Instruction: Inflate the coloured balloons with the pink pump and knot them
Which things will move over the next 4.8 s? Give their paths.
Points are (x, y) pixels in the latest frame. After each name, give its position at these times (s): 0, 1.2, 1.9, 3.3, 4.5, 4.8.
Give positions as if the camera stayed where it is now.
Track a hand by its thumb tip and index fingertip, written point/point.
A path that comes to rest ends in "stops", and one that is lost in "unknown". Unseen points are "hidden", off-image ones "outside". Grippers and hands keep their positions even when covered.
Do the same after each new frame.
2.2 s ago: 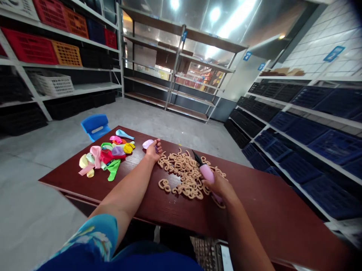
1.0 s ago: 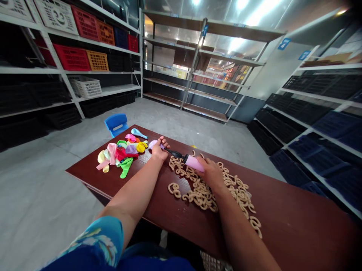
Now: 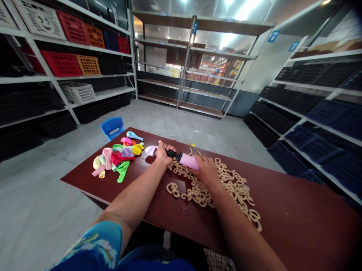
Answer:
pink balloon pump: (189, 161) (194, 159) (193, 161) (199, 160) stops
lilac balloon: (151, 151) (145, 135) (146, 137) (124, 132) (144, 141) (140, 137)
left hand: (159, 140)/(164, 148) (159, 131)/(162, 144) (162, 134)/(164, 147) (144, 128)/(147, 139) (163, 137)/(166, 147) (161, 135)/(164, 144)
right hand: (192, 169)/(195, 156) (196, 164)/(200, 157) (196, 165)/(199, 160) (204, 165)/(207, 160) (204, 161)/(208, 155) (204, 163)/(207, 155)

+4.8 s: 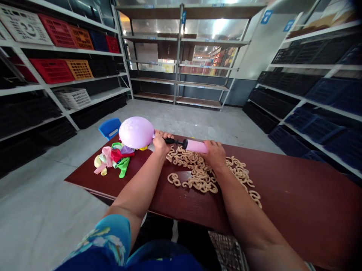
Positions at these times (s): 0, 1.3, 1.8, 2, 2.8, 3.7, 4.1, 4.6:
lilac balloon: (136, 132) (129, 134) (136, 132) (125, 131) (129, 131) (131, 131) (138, 132) (127, 132)
left hand: (156, 128)/(161, 137) (150, 128)/(154, 136) (157, 128)/(160, 137) (147, 126)/(151, 134) (153, 127)/(157, 135) (155, 128)/(159, 136) (161, 131)/(164, 139) (152, 127)/(156, 135)

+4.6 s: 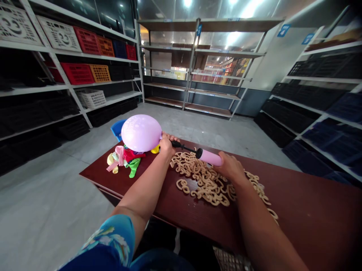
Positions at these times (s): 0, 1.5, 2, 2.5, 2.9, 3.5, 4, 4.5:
pink balloon pump: (210, 157) (241, 171) (243, 184) stops
lilac balloon: (141, 133) (160, 124) (193, 125) (215, 131) (239, 138) (224, 131) (171, 114) (194, 119)
left hand: (165, 131)/(169, 138) (182, 137)/(182, 146) (190, 146)/(190, 147) unknown
right hand: (216, 166)/(219, 159) (239, 177)/(248, 173) (196, 161)/(198, 151) unknown

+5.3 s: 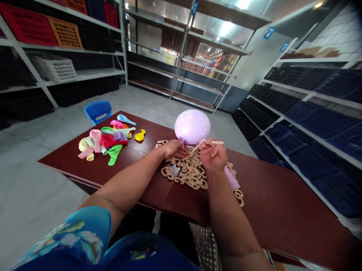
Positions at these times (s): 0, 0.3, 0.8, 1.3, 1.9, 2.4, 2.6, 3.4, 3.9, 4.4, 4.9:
lilac balloon: (192, 126) (197, 129) (189, 126) (192, 126) (192, 125) (184, 118) (189, 111) (197, 117) (195, 128) (192, 126) (185, 125)
beige piece of string: (205, 142) (204, 141) (191, 143) (190, 143) (163, 136) (183, 136) (185, 137) (182, 140) (185, 141) stops
left hand: (186, 142)/(183, 148) (186, 141)/(184, 147) (185, 139)/(185, 145) (189, 143)/(186, 149) (186, 139)/(183, 143) (187, 138)/(183, 139) (188, 139)/(185, 140) (181, 134)/(180, 142) (183, 138)/(184, 145) (185, 137)/(183, 145) (186, 142)/(185, 147)
right hand: (215, 143)/(211, 145) (210, 143)/(200, 140) (192, 147)/(189, 145) (194, 145)/(193, 145) (176, 120)/(162, 117) (182, 145)/(181, 141) (180, 144)/(177, 137) (184, 142)/(183, 143) (190, 142)/(185, 139) (187, 144)/(184, 142) (186, 144)/(187, 145)

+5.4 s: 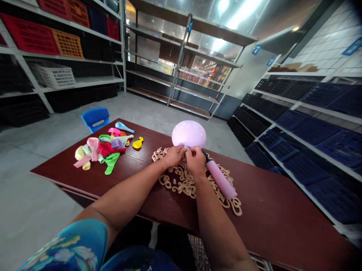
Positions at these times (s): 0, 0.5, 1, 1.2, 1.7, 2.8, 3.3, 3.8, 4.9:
lilac balloon: (189, 135) (185, 133) (186, 134) (186, 133) (184, 136) (179, 127) (185, 125) (185, 125) hidden
yellow balloon: (137, 143) (137, 143) (137, 143) (137, 143) (137, 143) (137, 143) (137, 143) hidden (179, 151)
beige piece of string: (186, 150) (183, 150) (183, 151) (185, 151) (194, 156) (183, 138) (177, 139) hidden hidden
left hand: (186, 148)/(184, 156) (183, 148)/(183, 154) (183, 147)/(183, 154) (184, 149)/(182, 156) (193, 160)/(190, 163) (181, 137)/(179, 142) (171, 133)/(169, 137) (147, 144)/(145, 143) (175, 143)/(183, 160)
right hand: (187, 149)/(189, 153) (186, 150)/(184, 146) (187, 149)/(185, 149) (192, 148)/(190, 148) (202, 148)/(200, 149) (188, 151)/(188, 145) (186, 151)/(185, 146) (186, 152)/(183, 148) (185, 151)/(183, 151)

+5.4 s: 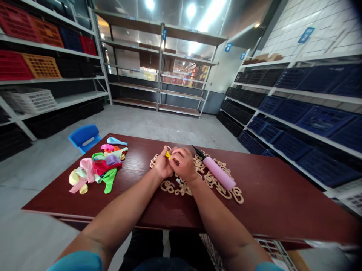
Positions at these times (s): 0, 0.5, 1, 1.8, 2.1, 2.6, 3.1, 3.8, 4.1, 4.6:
pink balloon pump: (217, 171) (212, 165) (202, 165) (186, 173) (182, 172) (175, 164) (180, 158) (174, 161) (174, 160) (183, 157)
yellow balloon: (168, 155) (146, 149) (141, 152) (140, 151) (141, 154) (138, 156) (133, 152) (123, 140) (112, 138) (108, 144)
left hand: (167, 146)/(178, 151) (155, 143)/(157, 142) (148, 143)/(149, 142) (150, 143)/(150, 142) (146, 142)/(150, 146) (146, 141)/(150, 142) (144, 141)/(146, 139) (144, 138)/(146, 138) (137, 136)/(138, 135) (137, 137)/(137, 137)
right hand: (172, 159)/(170, 159) (203, 158)/(209, 155) (203, 172)/(205, 162) (190, 180)/(190, 166) (185, 179)/(186, 166) (180, 171)/(179, 156) (189, 163)/(189, 155) (182, 167)/(185, 160) (181, 166)/(184, 159) (189, 159)/(191, 155)

